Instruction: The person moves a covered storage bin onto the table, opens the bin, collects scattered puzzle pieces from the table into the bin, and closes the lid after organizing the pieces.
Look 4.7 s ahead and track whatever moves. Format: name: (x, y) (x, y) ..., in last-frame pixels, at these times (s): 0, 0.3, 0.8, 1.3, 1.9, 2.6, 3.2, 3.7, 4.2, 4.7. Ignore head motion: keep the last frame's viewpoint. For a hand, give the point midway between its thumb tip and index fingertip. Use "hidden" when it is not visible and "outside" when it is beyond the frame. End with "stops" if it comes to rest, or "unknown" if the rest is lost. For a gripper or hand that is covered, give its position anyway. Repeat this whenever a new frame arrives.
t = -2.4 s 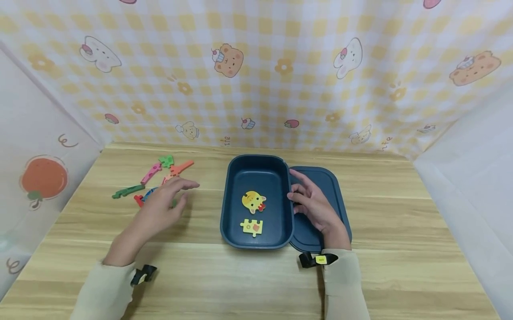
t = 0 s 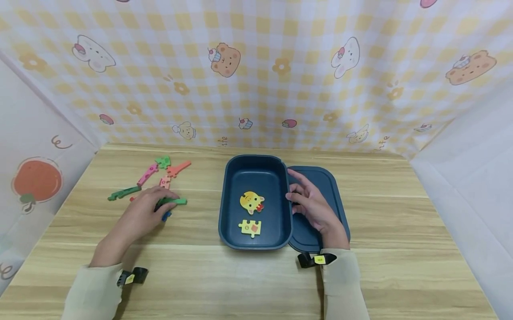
long green puzzle piece: (173, 202) (174, 200) (175, 199) (177, 198) (180, 194) (191, 188) (204, 181) (215, 180) (229, 184) (246, 191)
left hand: (172, 203) (172, 200) (174, 198) (176, 200) (182, 195) (193, 189) (207, 182) (218, 181) (232, 185) (246, 193)

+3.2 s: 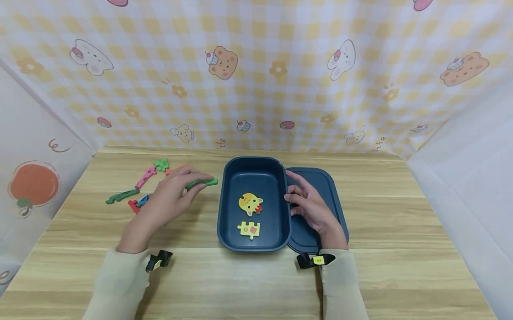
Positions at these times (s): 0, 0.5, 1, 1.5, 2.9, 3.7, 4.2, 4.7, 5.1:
long green puzzle piece: (203, 183) (214, 181) (228, 185) (245, 193) (250, 220) stops
left hand: (206, 184) (216, 183) (230, 187) (244, 194) (251, 196) (230, 186) (196, 199) (175, 214) (168, 220)

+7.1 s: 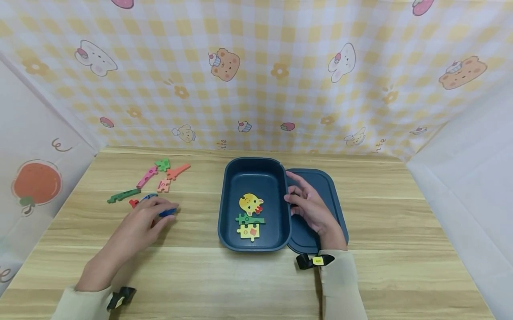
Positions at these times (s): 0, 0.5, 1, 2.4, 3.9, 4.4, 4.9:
small blue puzzle piece: (168, 212) (173, 209) (187, 196) (223, 190) hidden (256, 186) (256, 186)
left hand: (171, 213) (177, 210) (192, 198) (225, 191) (251, 196) (247, 194) (228, 181)

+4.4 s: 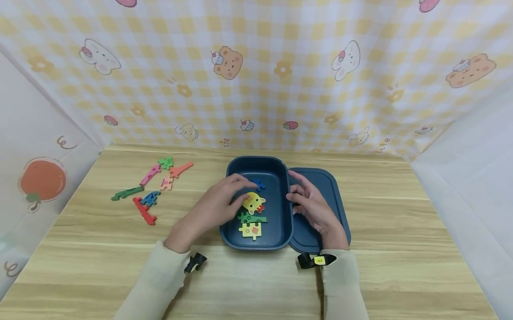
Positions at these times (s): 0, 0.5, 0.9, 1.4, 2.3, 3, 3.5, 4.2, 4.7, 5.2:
long orange puzzle piece: (181, 170) (181, 170) (183, 169) (184, 167) (186, 173) (188, 170) (189, 168) (193, 167) (199, 167) (209, 168)
left hand: (249, 193) (230, 180) (200, 166) (185, 167) (185, 174) (185, 170) (185, 168) (188, 168) (196, 166) (209, 168)

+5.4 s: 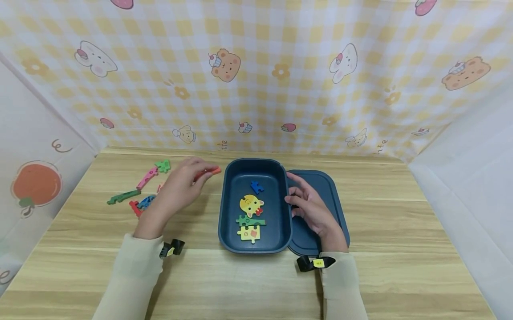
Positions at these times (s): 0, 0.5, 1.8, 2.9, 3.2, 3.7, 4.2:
long orange puzzle piece: (212, 172) (220, 177) (247, 192) (251, 204) stops
left hand: (211, 172) (221, 176) (248, 193) (252, 197) (242, 191) (203, 174) (173, 179)

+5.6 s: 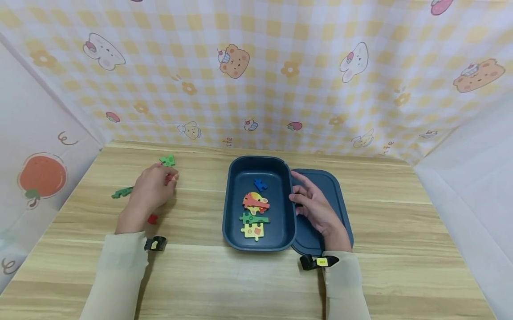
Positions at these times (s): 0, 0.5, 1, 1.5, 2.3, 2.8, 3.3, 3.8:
small peach puzzle piece: (172, 178) (173, 177) (178, 176) (187, 176) (204, 176) (220, 180) (228, 187) (238, 190)
left hand: (172, 177) (175, 177) (178, 175) (189, 175) (207, 175) (221, 180) (232, 186) (242, 191)

